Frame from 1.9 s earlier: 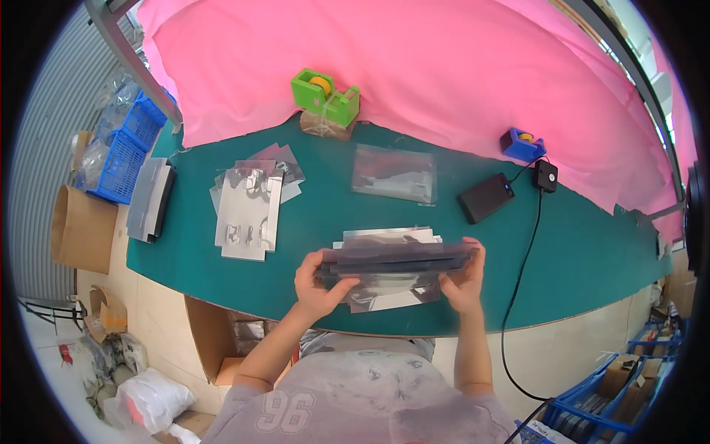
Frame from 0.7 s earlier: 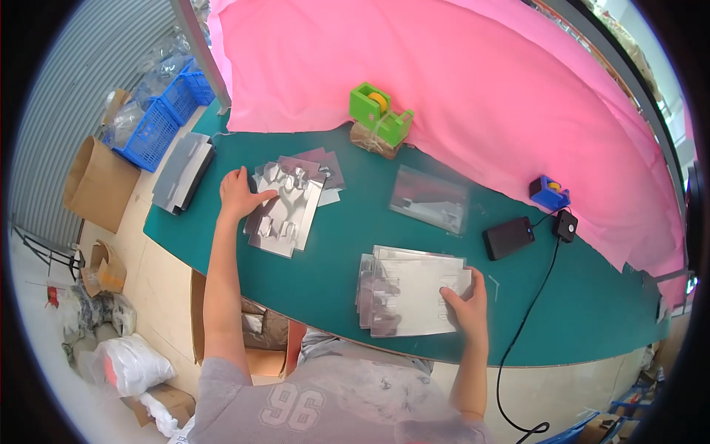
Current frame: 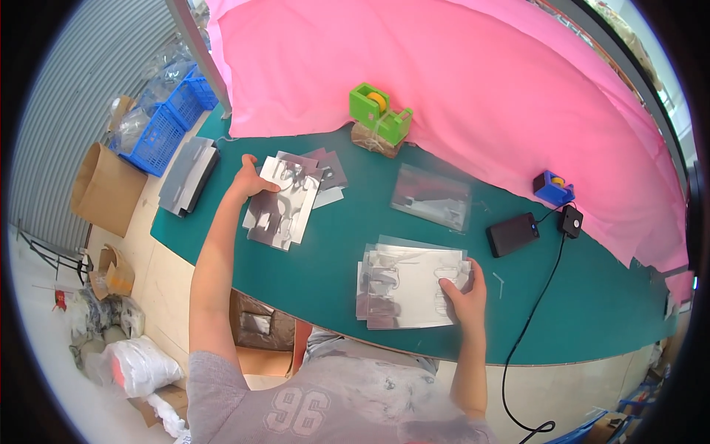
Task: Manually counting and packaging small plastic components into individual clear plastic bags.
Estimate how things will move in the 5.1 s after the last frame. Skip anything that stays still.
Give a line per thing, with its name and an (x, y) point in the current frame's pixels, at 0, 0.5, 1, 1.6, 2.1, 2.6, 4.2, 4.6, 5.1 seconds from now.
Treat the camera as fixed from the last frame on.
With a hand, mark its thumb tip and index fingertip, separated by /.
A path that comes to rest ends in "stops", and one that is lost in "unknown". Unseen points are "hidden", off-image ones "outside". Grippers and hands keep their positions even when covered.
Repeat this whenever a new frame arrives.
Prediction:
stack of clear plastic box blanks: (414, 287) (426, 299) (426, 299) (426, 299) hidden hidden hidden hidden hidden
stack of shiny clear plastic box blanks: (284, 200) (300, 189) (437, 263) (437, 298) (421, 296) (417, 295) hidden hidden hidden
left hand: (277, 189)/(252, 161) (279, 181)/(282, 154) (407, 265)/(434, 235) (405, 306)/(422, 278) (393, 307)/(416, 266) (396, 310)/(405, 291) (447, 231)/(446, 216) (436, 226)/(439, 208) (436, 215)/(456, 179)
right hand: (443, 282)/(465, 260) (467, 263)/(494, 237) (489, 272)/(476, 245) (461, 300)/(480, 269) (434, 307)/(444, 284) (431, 318)/(434, 307) (464, 232)/(474, 216) (474, 233)/(482, 217) (464, 219)/(469, 201)

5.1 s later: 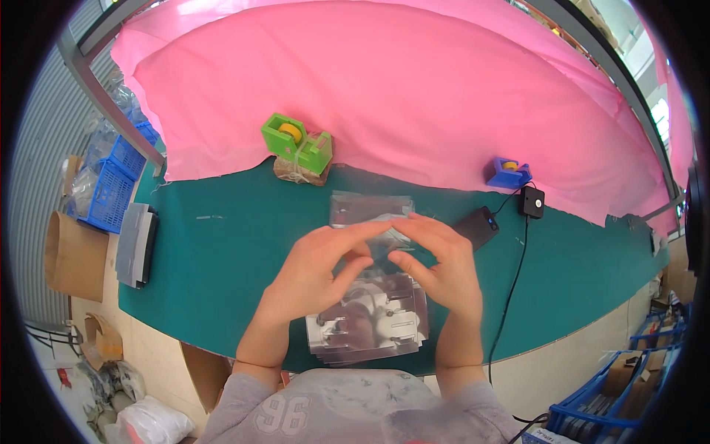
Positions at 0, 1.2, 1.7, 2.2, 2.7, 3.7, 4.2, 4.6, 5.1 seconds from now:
clear plastic box blank: (379, 258) (345, 275) (347, 275) (361, 272) (386, 258) (399, 257) (404, 260) (408, 257) (374, 271)
left hand: (365, 259)/(378, 216) (387, 262)/(399, 207) (384, 267)/(394, 235) (393, 272)/(390, 256) (395, 260)/(388, 246) (384, 264)/(376, 252) (368, 266)/(360, 252) (353, 263)/(351, 249) (357, 257)/(364, 197)
right hand: (401, 250)/(403, 230) (402, 255)/(417, 227) (401, 261)/(402, 242) (414, 255)/(416, 248) (431, 243)/(433, 236) (457, 237)/(459, 229) (462, 231)/(464, 226) (467, 229)/(467, 223) (414, 295)/(407, 274)

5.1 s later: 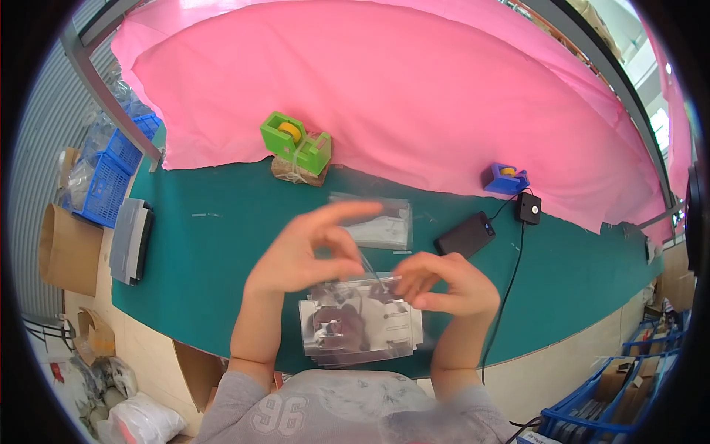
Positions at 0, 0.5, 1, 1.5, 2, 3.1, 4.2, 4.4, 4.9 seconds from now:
clear plastic box blank: (373, 275) (368, 268) (363, 270) (380, 261) (384, 259) (363, 257) (351, 281) (370, 271) (382, 279)
left hand: (356, 261)/(364, 200) (390, 272)/(402, 223) (383, 270)/(389, 257) (382, 269)/(379, 260) (364, 259)/(360, 257) (386, 255)/(394, 211) (392, 281)/(393, 267) (404, 272)/(403, 253) (404, 275)/(401, 265)
right hand: (412, 300)/(405, 279) (399, 257)/(408, 244) (400, 259)/(398, 249) (420, 254)/(420, 245) (417, 242)/(417, 236) (407, 251)/(406, 212) (404, 275)/(403, 265) (418, 266)/(418, 258) (436, 258)/(435, 251)

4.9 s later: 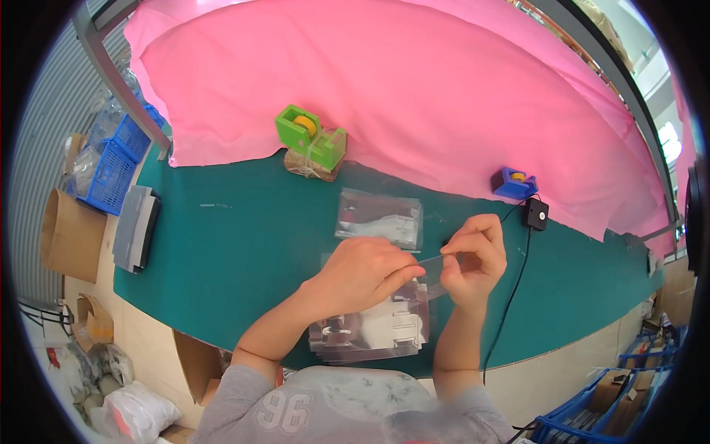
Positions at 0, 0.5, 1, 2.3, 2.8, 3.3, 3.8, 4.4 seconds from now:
clear plastic box blank: (390, 277) (406, 269) (409, 271) (406, 275) (383, 226) (379, 227) (380, 228) (372, 223)
left hand: (412, 274)/(409, 264) (403, 271)/(399, 260) (399, 274)/(394, 261) (373, 245)/(382, 240) (356, 239)/(356, 228) (351, 242)/(349, 238) stops
right hand: (444, 259)/(444, 252) (461, 250)/(461, 243) (473, 243)/(472, 240) (469, 237)/(460, 229) (417, 240)/(412, 234) (409, 224)/(408, 206) (402, 207)/(407, 196) (381, 198)/(377, 191)

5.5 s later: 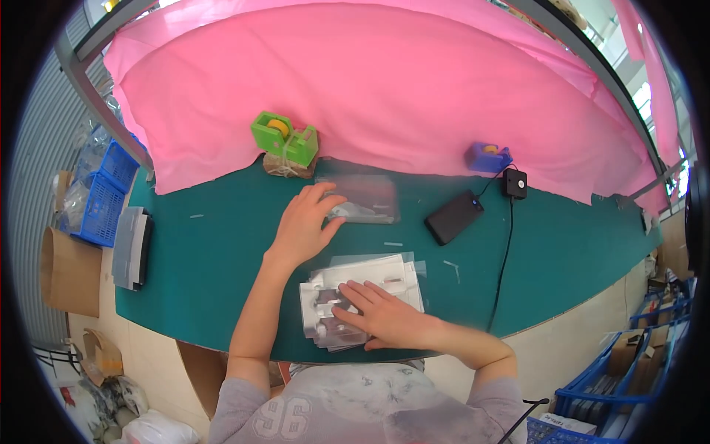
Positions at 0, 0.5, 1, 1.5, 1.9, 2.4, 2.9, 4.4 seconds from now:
clear plastic box blank: (362, 302) (360, 299) (353, 252) (349, 262) (354, 265) (357, 270) (363, 267) (368, 252)
left hand: (339, 218)/(342, 199) (350, 236)/(353, 207) (357, 245)/(339, 190) (371, 265)/(376, 213) (375, 265)/(380, 211) (383, 264)/(392, 229) (388, 270)/(382, 256) (356, 258)/(379, 229)
right hand: (368, 342)/(338, 309) (385, 303)/(375, 300) (400, 262)/(386, 262) (394, 252)/(383, 236) (403, 254)/(393, 232) (403, 259)/(399, 245) (411, 262)/(407, 253) (396, 250)/(393, 224)

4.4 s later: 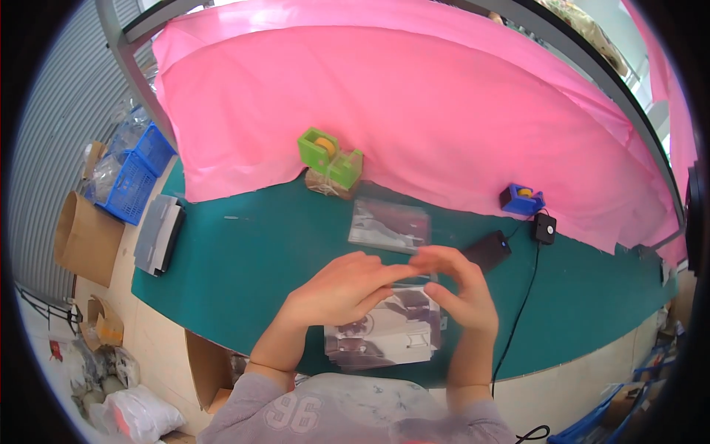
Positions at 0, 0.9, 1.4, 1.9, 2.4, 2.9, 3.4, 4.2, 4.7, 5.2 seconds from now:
clear plastic box blank: (399, 283) (374, 290) (384, 290) (401, 286) (420, 287) (429, 286) (438, 283) (433, 264) (400, 316) (390, 279)
left hand: (386, 287)/(413, 263) (413, 289)/(419, 263) (416, 290)/(407, 286) (418, 289)/(414, 282) (418, 292)/(418, 279) (415, 287)/(412, 276) (411, 286)/(406, 281) (386, 259)/(390, 220) (391, 286)/(411, 236) (403, 276)/(402, 232)
right hand: (426, 285)/(426, 260) (425, 285)/(426, 268) (433, 284)/(434, 276) (449, 277)/(447, 269) (468, 269)/(466, 261) (481, 263)/(482, 256) (492, 260)/(491, 255) (497, 275)/(494, 264) (407, 285)/(393, 262) (411, 270)/(420, 260)

